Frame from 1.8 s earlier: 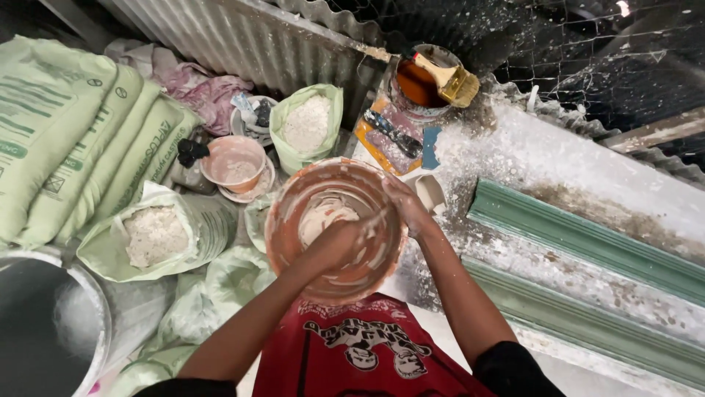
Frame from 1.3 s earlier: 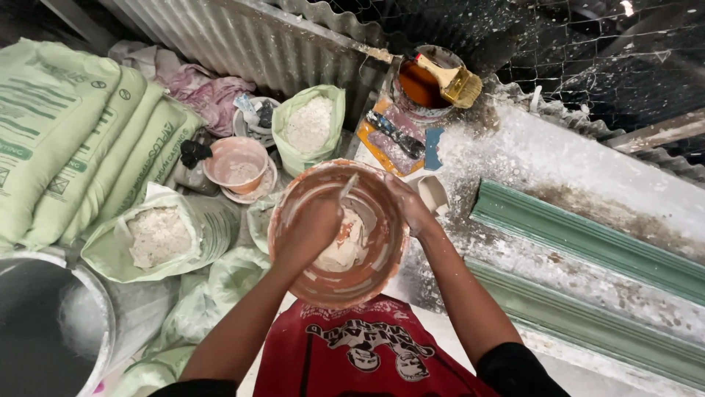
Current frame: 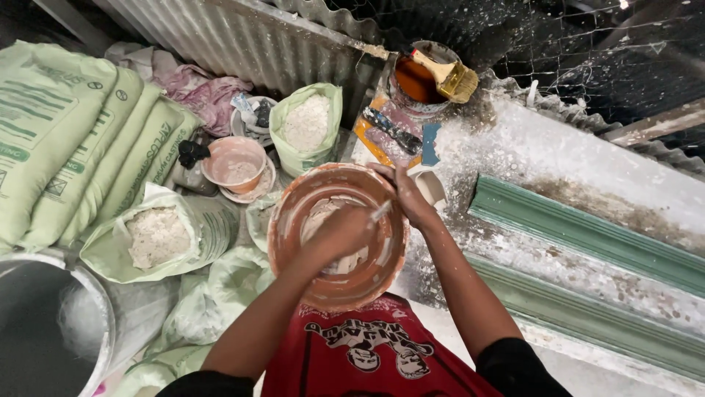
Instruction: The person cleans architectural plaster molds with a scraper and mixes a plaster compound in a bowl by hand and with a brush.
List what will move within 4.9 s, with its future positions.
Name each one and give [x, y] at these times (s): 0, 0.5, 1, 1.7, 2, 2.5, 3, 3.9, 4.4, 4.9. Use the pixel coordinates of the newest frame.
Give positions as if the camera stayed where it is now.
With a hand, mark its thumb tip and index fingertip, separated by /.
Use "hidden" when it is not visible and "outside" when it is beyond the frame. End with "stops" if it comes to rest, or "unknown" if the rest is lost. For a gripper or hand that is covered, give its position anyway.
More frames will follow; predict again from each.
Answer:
orange plastic bowl: [338, 236] [333, 233] [333, 238] [335, 233] [342, 232] [339, 236] [347, 199] [327, 188] [320, 205] [313, 204]
metal scraper with purple and yellow handle: [377, 214] [371, 237] [370, 229] [372, 232] [367, 220] [358, 216] [350, 213] hidden hidden hidden
left hand: [365, 234]/[364, 233] [356, 246]/[362, 240] [357, 246]/[362, 243] [358, 237]/[360, 240] [367, 228]/[363, 226] [363, 246]/[362, 245] [347, 235]/[343, 220] [318, 176]/[319, 183] [324, 187]/[322, 186] [316, 204]/[317, 211]
right hand: [405, 159]/[371, 161] [400, 187]/[389, 175] [383, 171]/[371, 165] [383, 159]/[368, 160] [390, 159]/[371, 162] [368, 173]/[355, 171] [386, 170]/[373, 142] [337, 148]/[322, 128] [320, 169]/[307, 149] [316, 164]/[304, 147]

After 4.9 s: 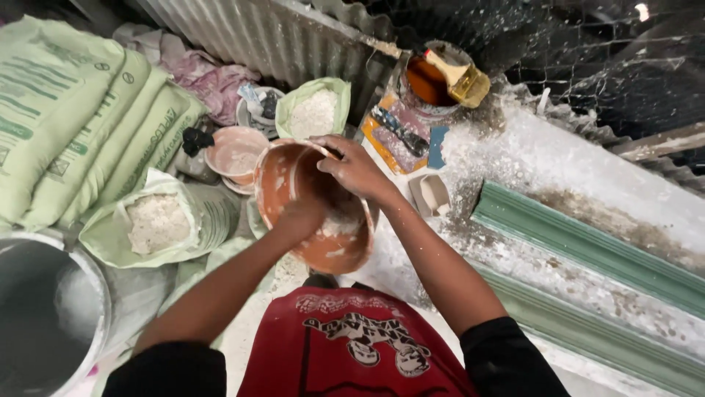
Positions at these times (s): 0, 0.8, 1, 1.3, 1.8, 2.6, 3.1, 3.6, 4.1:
orange plastic bowl: [315, 206] [323, 203] [327, 200] [331, 199] [326, 205] [339, 205] [345, 215] stops
metal scraper with purple and yellow handle: hidden [339, 197] [343, 195] [349, 192] [356, 216] [333, 235] [360, 217] [355, 228] [369, 232]
left hand: [319, 204]/[320, 211] [334, 224]/[331, 225] [335, 225]/[330, 225] [345, 219]/[341, 226] [355, 234]/[345, 236] [357, 211]/[349, 215] [366, 187]/[367, 182] [371, 201]/[367, 210] [376, 204]/[369, 208]
right hand: [322, 167]/[312, 147] [333, 165]/[323, 143] [341, 165]/[331, 143] [347, 165]/[337, 142] [343, 168]/[332, 144] [357, 176]/[345, 156] [362, 184]/[350, 165] stops

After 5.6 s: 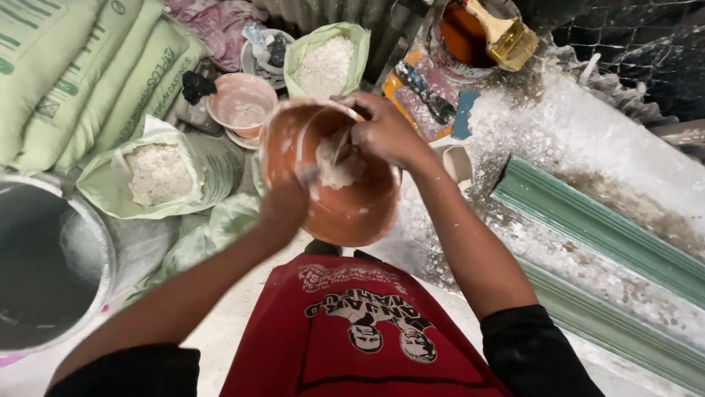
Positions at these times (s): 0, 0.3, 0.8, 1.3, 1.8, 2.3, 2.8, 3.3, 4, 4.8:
orange plastic bowl: [329, 172] [307, 183] [303, 182] [304, 182] [296, 186] [297, 181] [297, 179] [314, 170] [319, 168] [295, 195]
metal scraper with purple and yellow handle: [305, 176] [297, 213] [297, 206] [316, 220] [271, 173] [322, 210] [270, 133] [249, 161] [255, 186] [271, 222]
left hand: [306, 206]/[303, 192] [300, 221]/[300, 212] [288, 223]/[288, 222] [290, 223]/[293, 221] [264, 193]/[270, 197] [305, 209]/[293, 202] [260, 141]/[258, 145] [251, 176]/[243, 168] [257, 191]/[251, 207] [225, 180]/[218, 183]
right hand: [351, 137]/[340, 109] [318, 146]/[300, 120] [309, 142]/[288, 123] [315, 141]/[291, 124] [304, 142]/[280, 128] [307, 139]/[282, 121] [318, 137]/[293, 118] [350, 136]/[330, 101] [373, 162]/[367, 124] [342, 206]/[347, 166]

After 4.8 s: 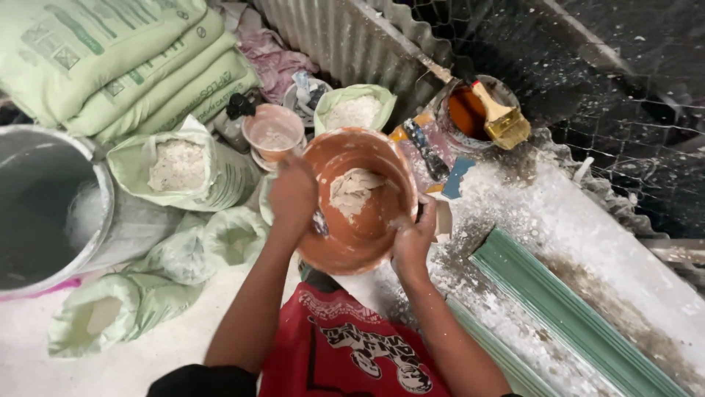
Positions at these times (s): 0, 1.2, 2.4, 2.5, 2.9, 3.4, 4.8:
orange plastic bowl: [355, 201] [390, 200] [396, 202] [394, 201] [385, 207] [381, 208] [383, 181]
metal scraper with purple and yellow handle: [316, 216] [384, 212] [418, 222] [414, 170] [424, 199] [404, 186] [355, 212]
left hand: [300, 163]/[292, 163] [399, 179]/[396, 183] [411, 216]/[400, 220] [409, 188]/[400, 195] [417, 209]/[413, 213] [398, 196]/[394, 193] [342, 210]/[331, 209]
right hand: [389, 229]/[410, 198] [448, 214]/[460, 172] [461, 169]/[447, 154] [458, 171]/[445, 159] [455, 177]/[446, 173] [435, 178]/[435, 169] [408, 154]/[399, 125]

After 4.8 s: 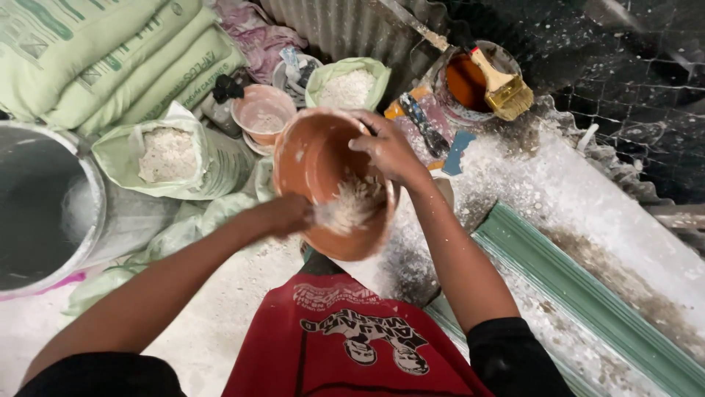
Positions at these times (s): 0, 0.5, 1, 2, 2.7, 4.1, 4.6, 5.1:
orange plastic bowl: [335, 183] [334, 196] [366, 201] [179, 215] [201, 149] [425, 248] [516, 247] [494, 221]
metal scraper with purple and yellow handle: [322, 213] [317, 225] [331, 225] [324, 167] [324, 167] hidden [351, 214] [340, 139]
left hand: [305, 216]/[294, 218] [298, 230]/[296, 227] [324, 224]/[315, 221] [103, 255]/[148, 236] outside [356, 219]/[350, 214] [357, 237]/[343, 225] [349, 159]/[354, 153]
right hand: [354, 151]/[340, 120] [349, 156]/[332, 128] [411, 170]/[403, 131] [255, 166]/[238, 172] [253, 161]/[246, 158] [477, 305]/[471, 287] [502, 314]/[519, 294] [472, 276]/[490, 265]

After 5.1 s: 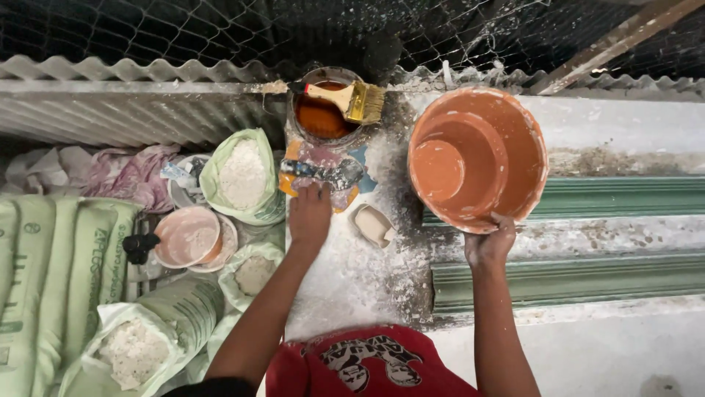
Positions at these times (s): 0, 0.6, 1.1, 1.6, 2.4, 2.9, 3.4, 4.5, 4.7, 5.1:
orange plastic bowl: [477, 160] [462, 189] [368, 244] [345, 257] [343, 262] [328, 214] [299, 215] [323, 200] [305, 203] [306, 196]
metal scraper with purple and yellow handle: [317, 194] [274, 175] [274, 175] [274, 175] [274, 175] [274, 175] [274, 175] [274, 175] hidden hidden
small beige plastic scoop cup: [373, 225] [352, 147] [334, 128] stops
wide paint brush with wooden handle: [346, 99] [346, 99] [322, 98] [312, 87] [281, 123] [257, 207] hidden [327, 221] [326, 224] [326, 231]
left hand: [328, 197]/[328, 189] [357, 173]/[341, 142] [309, 106]/[309, 109] [316, 86]/[304, 86] [282, 128]/[284, 130] [263, 203]/[259, 194] [321, 221]/[320, 218] [330, 224]/[326, 226] [305, 209]/[311, 203] [317, 216]/[286, 221]
right hand: [494, 217]/[498, 197] [482, 241]/[490, 224] [419, 256]/[416, 246] [402, 257]/[392, 259] [395, 254]/[386, 251] [368, 227]/[360, 216] [349, 243]/[342, 202] [368, 215]/[357, 161] [362, 225]/[347, 175] [360, 222]/[354, 175]

